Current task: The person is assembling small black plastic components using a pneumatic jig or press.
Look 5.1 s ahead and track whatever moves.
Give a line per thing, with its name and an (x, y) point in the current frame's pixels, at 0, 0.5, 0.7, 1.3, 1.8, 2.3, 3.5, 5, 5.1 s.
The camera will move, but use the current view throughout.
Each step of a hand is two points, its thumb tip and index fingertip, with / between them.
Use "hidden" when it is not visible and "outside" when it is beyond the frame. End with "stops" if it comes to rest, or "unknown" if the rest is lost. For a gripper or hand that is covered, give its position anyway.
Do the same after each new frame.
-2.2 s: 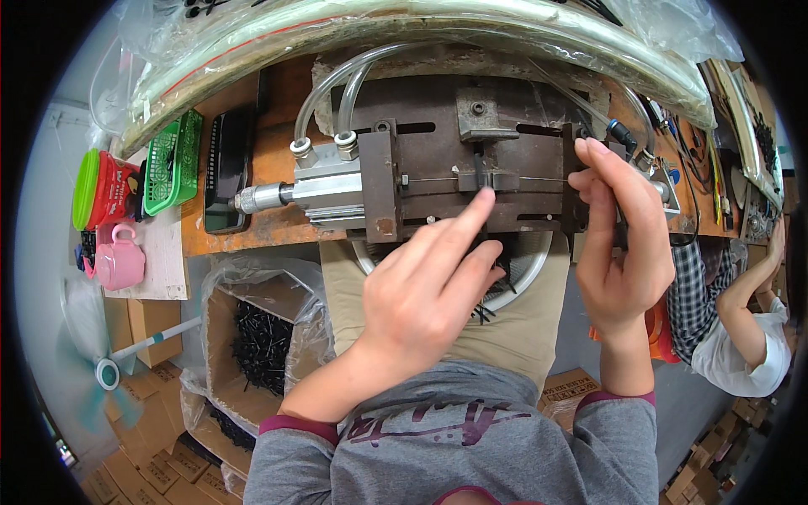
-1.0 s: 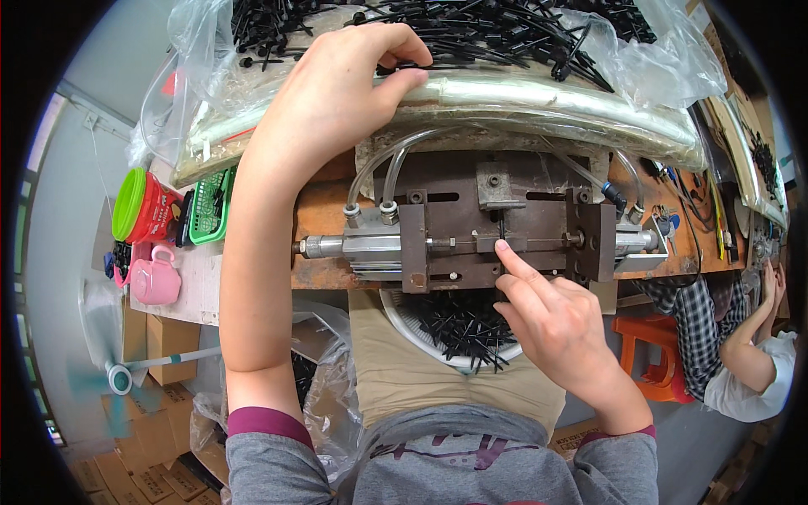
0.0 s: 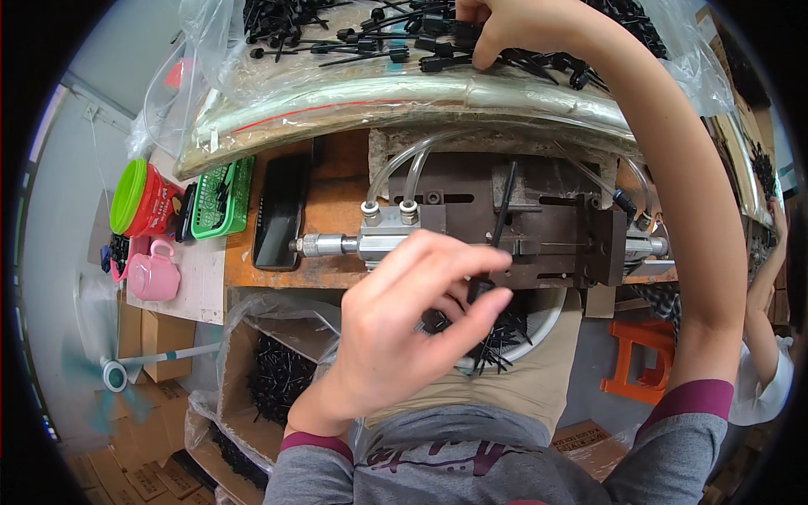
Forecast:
black plastic wand: (497, 232) (514, 245) (512, 232) hidden hidden hidden hidden hidden hidden
bunch of black plastic wands: (470, 30) (547, 47) (585, 62) (571, 308) (604, 304) (557, 324) (619, 310) (555, 296) (550, 291)
black plastic wand: hidden hidden hidden hidden (517, 234) (518, 272) hidden hidden hidden
left hand: (485, 300)/(499, 256) (511, 322)/(517, 298) (512, 309)/(516, 287) (532, 351)/(543, 311) (511, 309)/(517, 285) (534, 345)/(544, 311) (510, 332)/(527, 301) (504, 229)/(512, 196) (492, 174)/(502, 144)
right hand: (486, 64)/(473, 29) (531, 14)/(542, 12) (560, 10)/(566, 11) (561, 299)/(564, 267) (585, 290)/(593, 254) (553, 316)/(555, 281) (600, 283)/(600, 257) (548, 331)/(563, 298) (543, 327)/(552, 302)

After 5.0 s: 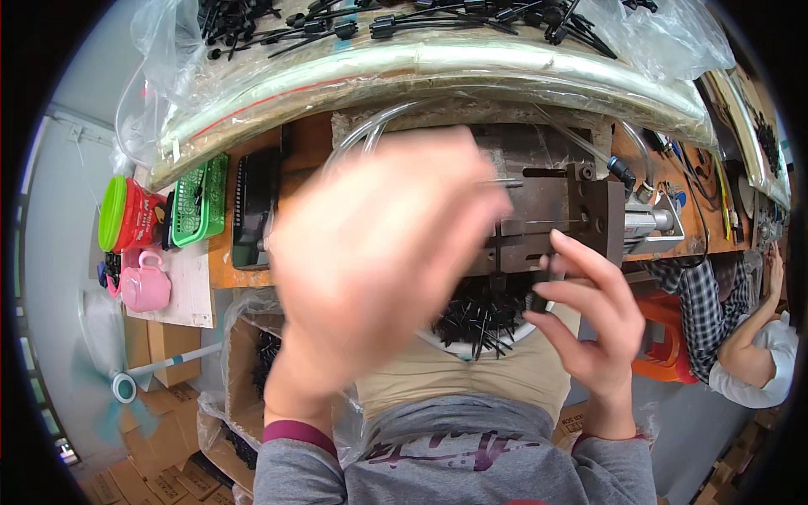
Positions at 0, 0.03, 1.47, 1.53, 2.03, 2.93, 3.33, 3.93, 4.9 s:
bunch of black plastic wands: hidden hidden (473, 3) outside outside (625, 246) (586, 263) (607, 275) (578, 300)
left hand: (469, 208)/(473, 167) (446, 144)/(450, 106) (489, 297)/(495, 274) (492, 294)/(497, 270) (494, 294)/(500, 273) (485, 310)/(492, 285) (491, 297)/(499, 269) (496, 305)/(499, 282) (508, 305)/(510, 275)
right hand: (537, 318)/(551, 281) (532, 312)/(540, 285) (494, 4)/outside outside unknown

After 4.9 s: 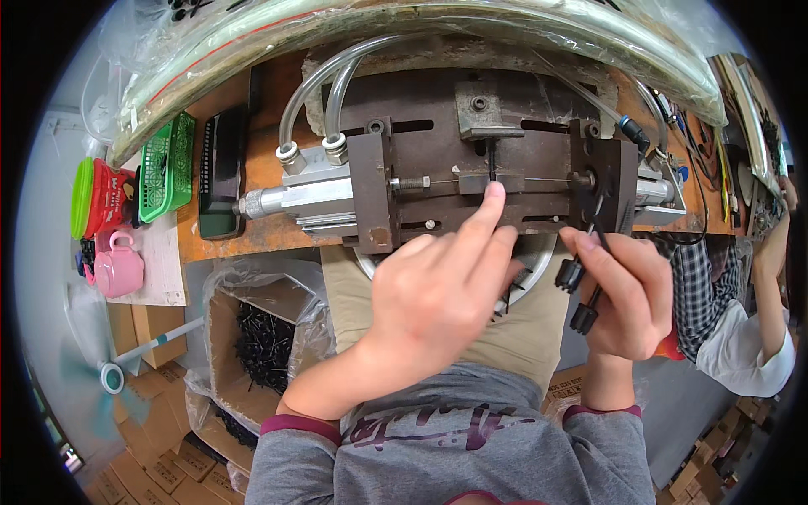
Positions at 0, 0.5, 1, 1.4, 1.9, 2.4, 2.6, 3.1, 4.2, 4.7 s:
bunch of black plastic wands: (583, 271) (604, 240) (572, 232) (566, 222) (537, 232) hidden hidden hidden hidden hidden
black plastic wand: hidden hidden hidden hidden (524, 220) (491, 166) (490, 163) hidden hidden hidden
black plastic wand: hidden hidden hidden hidden hidden (665, 205) (654, 229) (490, 191) hidden hidden
black plastic wand: hidden hidden hidden hidden hidden hidden hidden hidden (564, 255) (489, 162)
black plastic wand: hidden hidden hidden hidden hidden hidden hidden hidden (553, 201) (413, 134)
left hand: (503, 272)/(507, 237) (482, 268)/(496, 239) (539, 328)/(552, 278) (517, 313)/(531, 259) (513, 315)/(529, 277) (481, 262)/(494, 232) (482, 263)/(492, 232) outside (483, 229)/(521, 180) (392, 245)/(351, 104)
right hand: (566, 261)/(580, 235) (591, 230)/(589, 192) (560, 247)/(560, 205) (542, 252)/(548, 209) (528, 265)/(523, 219) (622, 259)/(660, 166) (588, 274)/(648, 226) (499, 265)/(503, 246) (528, 270)/(550, 240) (511, 255)/(504, 236)

